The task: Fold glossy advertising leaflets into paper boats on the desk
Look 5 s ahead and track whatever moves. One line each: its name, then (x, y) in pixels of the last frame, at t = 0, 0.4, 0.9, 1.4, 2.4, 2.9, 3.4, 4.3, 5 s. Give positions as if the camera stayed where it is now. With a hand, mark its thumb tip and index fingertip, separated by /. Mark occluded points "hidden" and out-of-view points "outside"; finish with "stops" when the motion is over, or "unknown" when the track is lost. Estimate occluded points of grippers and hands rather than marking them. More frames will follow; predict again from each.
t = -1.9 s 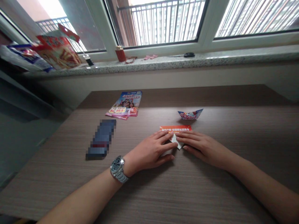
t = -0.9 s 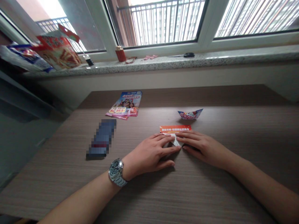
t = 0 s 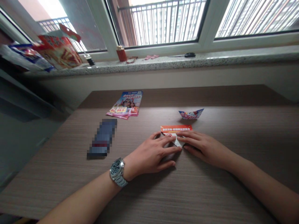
left hand: (177, 165)/(183, 150) (177, 163)/(182, 147) (178, 160)/(182, 147) (176, 158)/(181, 148) (174, 152)/(183, 147) (167, 146)/(174, 141) (161, 138)/(167, 133) (175, 155)/(180, 142) (177, 158)/(182, 143)

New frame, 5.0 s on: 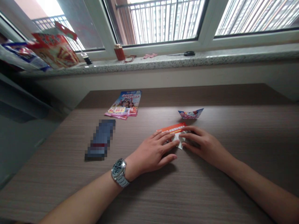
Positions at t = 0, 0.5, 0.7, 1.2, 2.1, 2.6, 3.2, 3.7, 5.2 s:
partly folded orange, white and blue leaflet: (174, 134) (175, 134) (175, 134) (175, 135) (174, 134) (174, 135) (171, 135) (175, 141) (176, 141)
left hand: (177, 158)/(181, 143) (180, 161)/(182, 143) (180, 161)/(182, 144) (179, 162)/(182, 144) (178, 157)/(180, 142) (178, 157)/(181, 141) (177, 152)/(180, 140) (179, 157)/(181, 146) (175, 151)/(180, 141)
right hand: (185, 143)/(180, 138) (186, 135)/(186, 136) (185, 133)/(186, 134) (186, 125)/(188, 128) (185, 134)/(186, 135) (186, 143)/(187, 144) (186, 138)/(183, 140) (188, 135)/(185, 136) (181, 128)/(183, 129)

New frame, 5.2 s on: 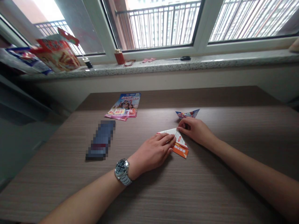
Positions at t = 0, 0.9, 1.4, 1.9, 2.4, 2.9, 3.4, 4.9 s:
right hand: (179, 128)/(181, 129) (182, 137)/(184, 138) (187, 148)/(189, 147) (181, 130)/(182, 132) (179, 130)/(181, 132) (184, 141)/(187, 142) (187, 147)/(189, 148) (182, 148)/(176, 138)

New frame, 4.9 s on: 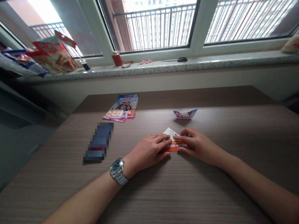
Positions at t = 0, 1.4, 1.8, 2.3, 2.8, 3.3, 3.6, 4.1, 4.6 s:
left hand: (170, 154)/(174, 142) (169, 145)/(170, 142) (168, 140)/(170, 134) (168, 139)/(170, 135) (168, 140)/(170, 136) (169, 148)/(173, 139) (167, 147)/(172, 139) (169, 152)/(174, 142) (170, 153)/(177, 142)
right hand: (180, 148)/(174, 139) (180, 144)/(177, 143) (178, 140)/(176, 139) (178, 138)/(174, 134) (177, 148)/(169, 140) (178, 147)/(170, 139) stops

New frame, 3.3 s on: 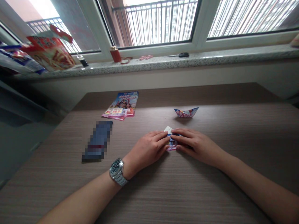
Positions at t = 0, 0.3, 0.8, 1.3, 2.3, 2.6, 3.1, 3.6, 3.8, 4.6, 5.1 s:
partly folded orange, white and blue leaflet: (171, 140) (170, 140) (170, 140) (171, 140) (178, 145) (178, 145) (178, 145) (178, 145) (178, 145) (174, 140) (174, 140)
left hand: (169, 147)/(173, 138) (167, 146)/(172, 138) (169, 151)/(174, 141) (170, 152)/(177, 141) (177, 163)/(179, 144) (178, 162)/(179, 145) (179, 162)/(179, 145) (178, 162)/(178, 145) (177, 161)/(178, 145) (174, 154)/(175, 141) (174, 155)/(175, 140)
right hand: (178, 146)/(170, 138) (179, 146)/(170, 137) (179, 146)/(171, 137) (180, 147)/(172, 140) (183, 144)/(173, 140) (181, 138)/(178, 137) (179, 136)/(179, 136) (176, 125)/(178, 127) (177, 124)/(178, 126) (177, 143)/(180, 143) (180, 153)/(182, 152)

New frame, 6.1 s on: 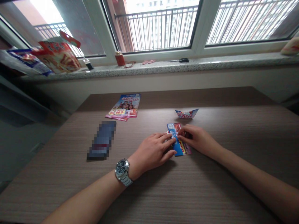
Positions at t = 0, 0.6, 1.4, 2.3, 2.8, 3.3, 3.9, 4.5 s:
left hand: (177, 153)/(178, 140) (176, 153)/(176, 139) (176, 153)/(176, 139) (174, 148)/(174, 135) (171, 147)/(174, 137) (173, 154)/(176, 137) (167, 142)/(173, 136) (167, 136)/(168, 132)
right hand: (178, 137)/(180, 138) (180, 145)/(182, 146) (183, 142)/(184, 144) (182, 145)/(175, 139) (182, 147)/(175, 140) (184, 141)/(178, 141) (186, 139)/(181, 138) (185, 136)/(182, 135)

